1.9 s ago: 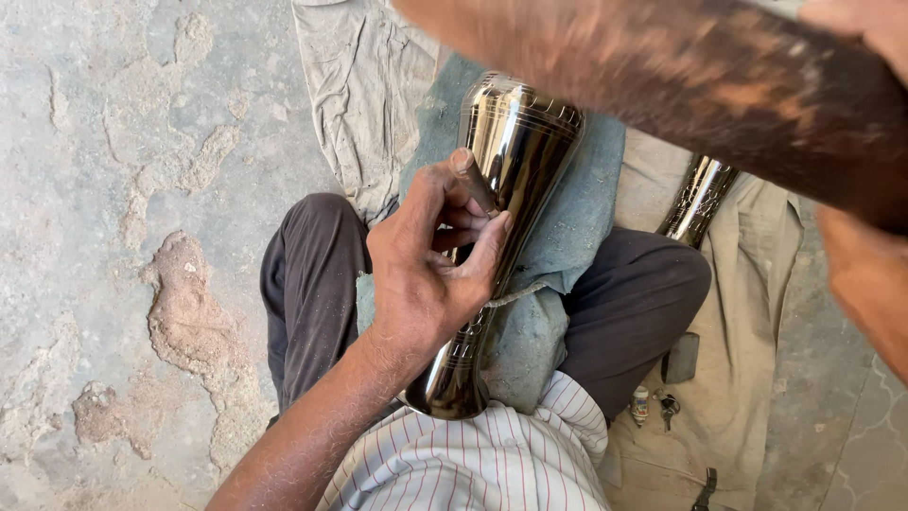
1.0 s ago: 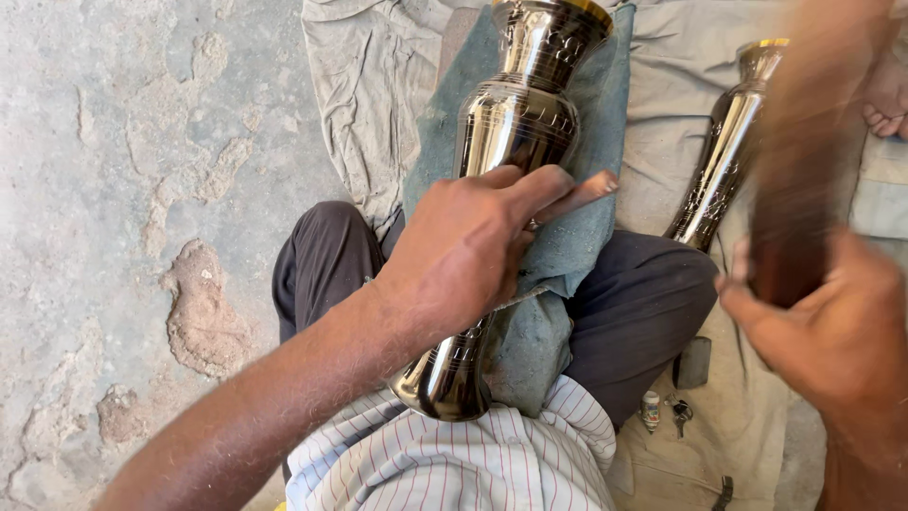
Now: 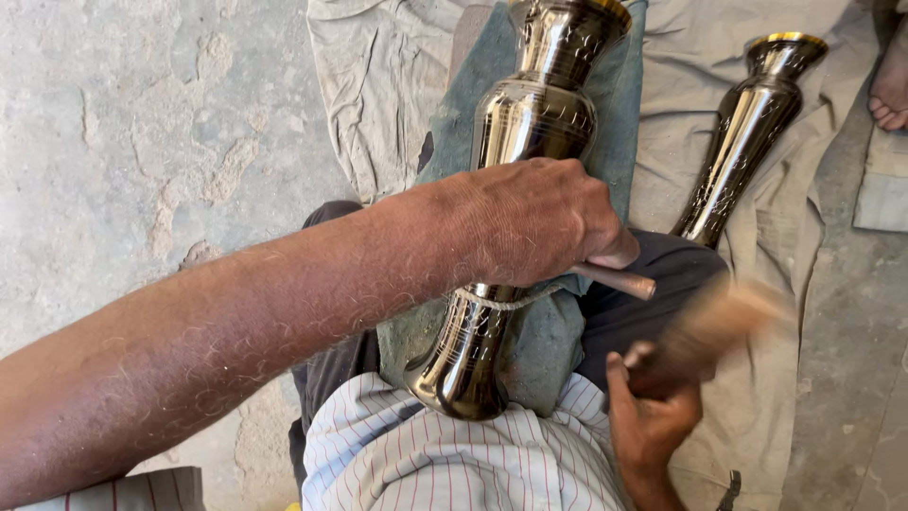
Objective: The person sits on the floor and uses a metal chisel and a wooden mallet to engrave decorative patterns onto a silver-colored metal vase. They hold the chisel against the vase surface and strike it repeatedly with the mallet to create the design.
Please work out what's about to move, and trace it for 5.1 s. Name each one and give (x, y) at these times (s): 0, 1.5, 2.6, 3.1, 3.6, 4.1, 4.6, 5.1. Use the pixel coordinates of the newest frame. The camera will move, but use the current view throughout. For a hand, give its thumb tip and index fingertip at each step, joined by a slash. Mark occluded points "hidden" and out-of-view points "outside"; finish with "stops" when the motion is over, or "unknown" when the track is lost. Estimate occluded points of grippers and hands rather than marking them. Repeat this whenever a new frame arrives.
metal chisel: (610, 278) (553, 195) (585, 302) (604, 261) (599, 293) (578, 238) (541, 200) (493, 186)
wooden mallet stick: (695, 345) (828, 85) (759, 430) (772, 360) (669, 363) (778, 287) (758, 171) (697, 127)
left hand: (602, 248)/(595, 257) (535, 227)/(560, 165) (580, 272)/(624, 286) (576, 237)/(617, 243) (587, 262)/(597, 275) (539, 218)/(598, 204) (519, 229)/(540, 181) (499, 237)/(488, 172)
right hand: (618, 354)/(645, 349) (705, 214)/(732, 159) (634, 372)/(656, 373) (631, 383)/(667, 357) (619, 376)/(640, 373) (686, 331)/(723, 324) (790, 242)/(815, 249) (770, 116)/(769, 93)

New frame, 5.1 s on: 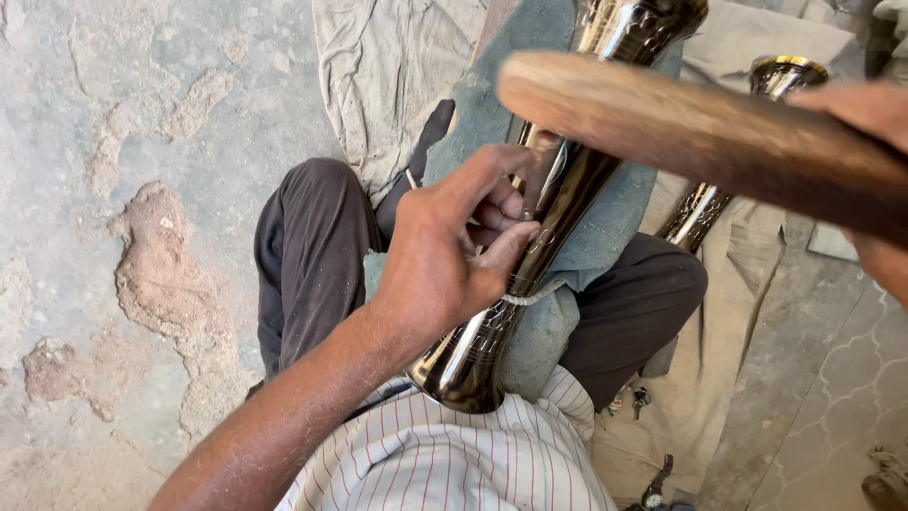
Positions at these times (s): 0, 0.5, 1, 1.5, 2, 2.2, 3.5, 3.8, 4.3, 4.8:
metal chisel: (536, 176) (500, 189) (516, 166) (544, 172) (620, 203) (639, 233) (575, 171) (537, 161) (522, 178) (545, 204)
wooden mallet stick: (717, 139) (793, 56) (777, 78) (680, 114) outside (816, 283) (784, 159) (782, 48) (796, 131) outside
left hand: (530, 232)/(536, 160) (528, 230)/(506, 172) (545, 202)/(511, 125) (553, 209)/(547, 131) (593, 211)/(651, 181) (596, 203)/(661, 209) (539, 210)/(580, 144) (535, 217)/(541, 125) (533, 218)/(524, 135) (557, 241)/(554, 179)
right hand: (790, 141)/(793, 117) (807, 118)/(799, 75) (868, 144)/(838, 66) (820, 199)/(794, 53) (801, 330)/(818, 262) (691, 367)/(747, 320) (800, 248)/(831, 234) (865, 193)/(811, 118) (855, 215)/(869, 134) (822, 339)/(867, 279)

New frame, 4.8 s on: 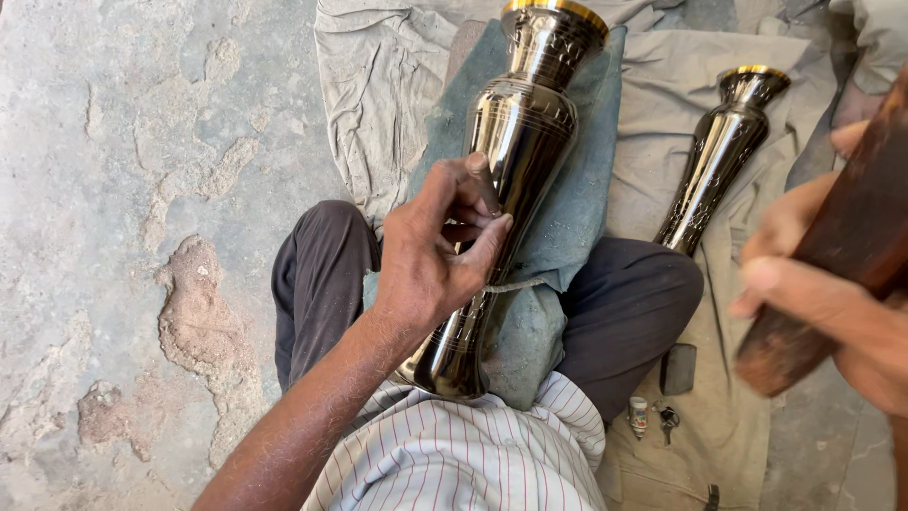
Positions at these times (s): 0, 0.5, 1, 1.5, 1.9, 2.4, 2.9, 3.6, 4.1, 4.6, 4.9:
metal chisel: (487, 187) (489, 191) (532, 189) (566, 197) (577, 209) (579, 231) (577, 254) (467, 187) (470, 197) (445, 223) (368, 229)
wooden mallet stick: (844, 241) (658, 157) (682, 200) (685, 210) (677, 260) (657, 293) (670, 332) (780, 303) (625, 142) (624, 166) (634, 306)
left hand: (505, 221)/(487, 163) (506, 222)/(487, 161) (518, 229)/(533, 170) (519, 228)/(559, 181) (530, 230)/(559, 193) (552, 222)/(581, 203) (552, 229)/(602, 227) (487, 225)/(468, 190) (488, 230)/(465, 167) (480, 230)/(451, 203) (410, 253)/(383, 231)
right hand: (753, 278)/(784, 219) (723, 242)/(750, 188) (713, 266)/(723, 228) (705, 294)/(728, 256) (659, 329)/(676, 307) (634, 350)/(653, 339) (616, 361)/(632, 361) (704, 316)/(763, 252) (709, 224)/(708, 127) (752, 250)/(754, 159) (606, 348)/(633, 313)

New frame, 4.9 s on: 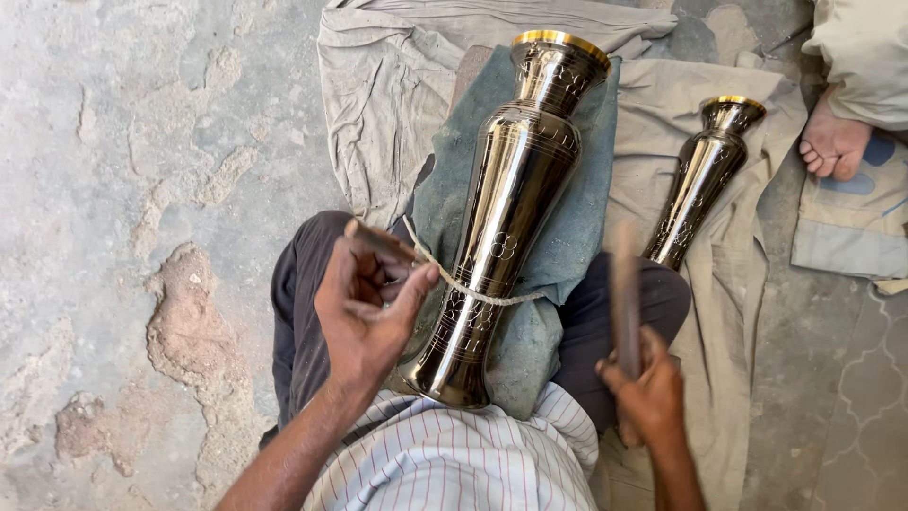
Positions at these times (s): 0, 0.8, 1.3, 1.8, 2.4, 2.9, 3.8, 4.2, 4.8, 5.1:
metal chisel: (386, 244) (368, 283) (483, 241) (566, 262) (571, 270) (542, 223) (555, 228) (576, 282) (583, 268) (580, 285)
wooden mallet stick: (626, 319) (559, 351) (554, 361) (706, 334) (684, 375) (753, 243) (647, 246) (671, 349) (628, 321) (653, 350)
left hand: (425, 268)/(400, 247) (405, 286)/(387, 276) (485, 260)/(501, 226) (539, 251)/(572, 246) (538, 244)/(591, 241) (516, 240)/(549, 214) (511, 248)/(550, 214) (560, 261)/(582, 266) (570, 247)/(610, 252) (587, 279)/(581, 278)
right hand: (599, 359)/(624, 326) (460, 399)/(513, 314) (539, 381)/(567, 316) (602, 385)/(639, 353) (619, 356)/(642, 353) (674, 279)/(702, 274) (661, 315)/(683, 289) (590, 372)/(606, 372) (568, 365)/(591, 353) (572, 363)/(587, 362)

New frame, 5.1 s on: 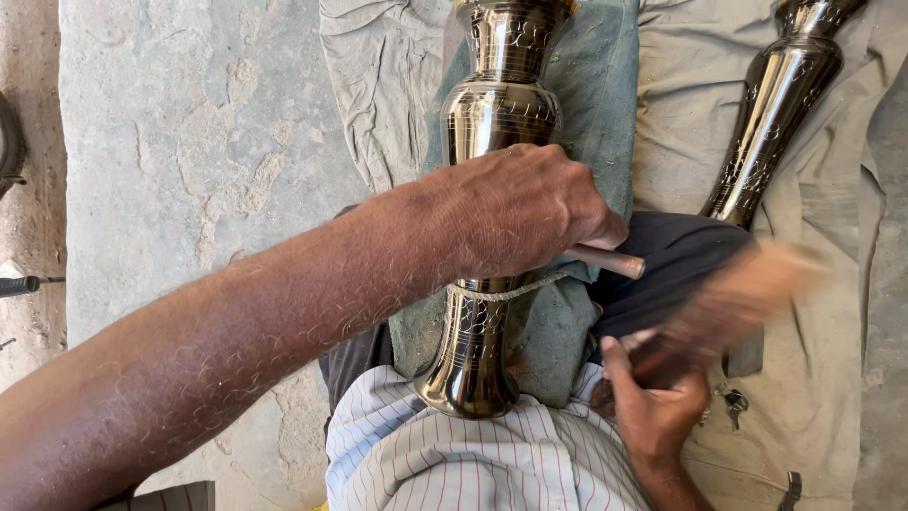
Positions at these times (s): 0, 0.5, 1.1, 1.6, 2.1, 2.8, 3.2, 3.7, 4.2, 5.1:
metal chisel: (600, 258) (588, 212) (509, 184) (473, 210) (478, 209) (521, 190) (565, 190) (590, 230) (585, 277) (506, 193)
wooden mallet stick: (709, 324) (795, 247) (870, 120) (691, 114) (521, 124) (628, 163) (816, 144) (747, 283) (680, 318) (802, 115)
left hand: (604, 252)/(604, 249) (544, 208)/(594, 179) (503, 231)/(501, 174) (504, 223)/(476, 195) (504, 227)/(476, 186) (514, 230)/(516, 181) (529, 230)/(556, 181) (551, 213)/(588, 202) (567, 237)/(595, 255) (502, 238)/(498, 177)
right hand: (614, 343)/(631, 340) (685, 296)/(704, 294) (739, 222)/(773, 171) (773, 213)/(794, 170) (686, 196)/(715, 157) (714, 236)/(762, 212) (717, 241)/(750, 233) (635, 333)/(656, 323) (602, 349)/(621, 346) (742, 194)/(757, 181)

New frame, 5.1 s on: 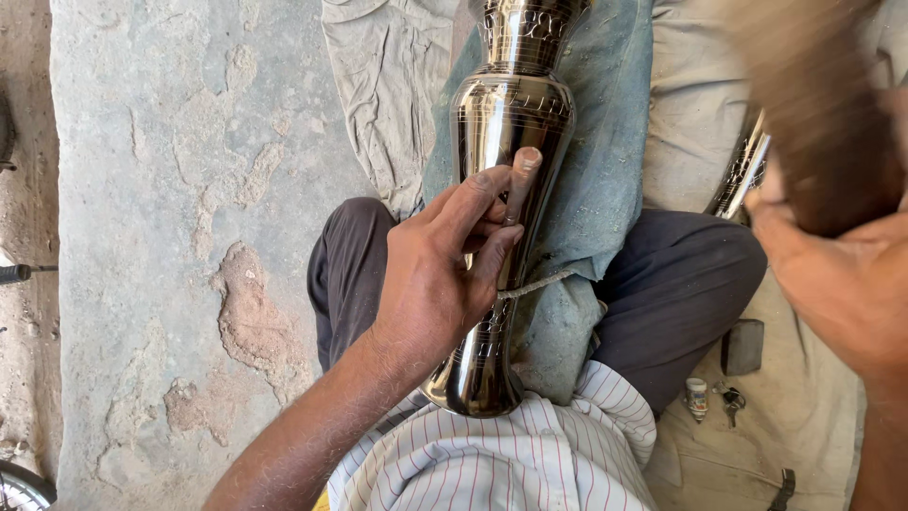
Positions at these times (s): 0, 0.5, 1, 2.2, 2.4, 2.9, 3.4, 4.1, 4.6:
metal chisel: (519, 187) (555, 191) (587, 237) (592, 251) (592, 260) (586, 253) (556, 203) (483, 186) (464, 212)
wooden mallet stick: (823, 114) (737, 124) (804, 301) (690, 319) (726, 350) (736, 310) (813, 311) (627, 117) (630, 148)
left hand: (513, 234)/(512, 171) (523, 237)/(547, 178) (548, 224)/(587, 211) (584, 223)/(625, 226) (584, 231)/(620, 234) (566, 222)/(606, 226) (515, 226)/(551, 183) (498, 237)/(474, 180) (492, 234)/(453, 192)
right hand: (758, 193)/(774, 180) (704, 213)/(722, 167) (688, 319)/(715, 319) (617, 357)/(650, 347) (630, 357)/(657, 356) (643, 356)/(662, 350) (739, 279)/(792, 231) (740, 160)/(698, 69) (751, 174)/(711, 80)

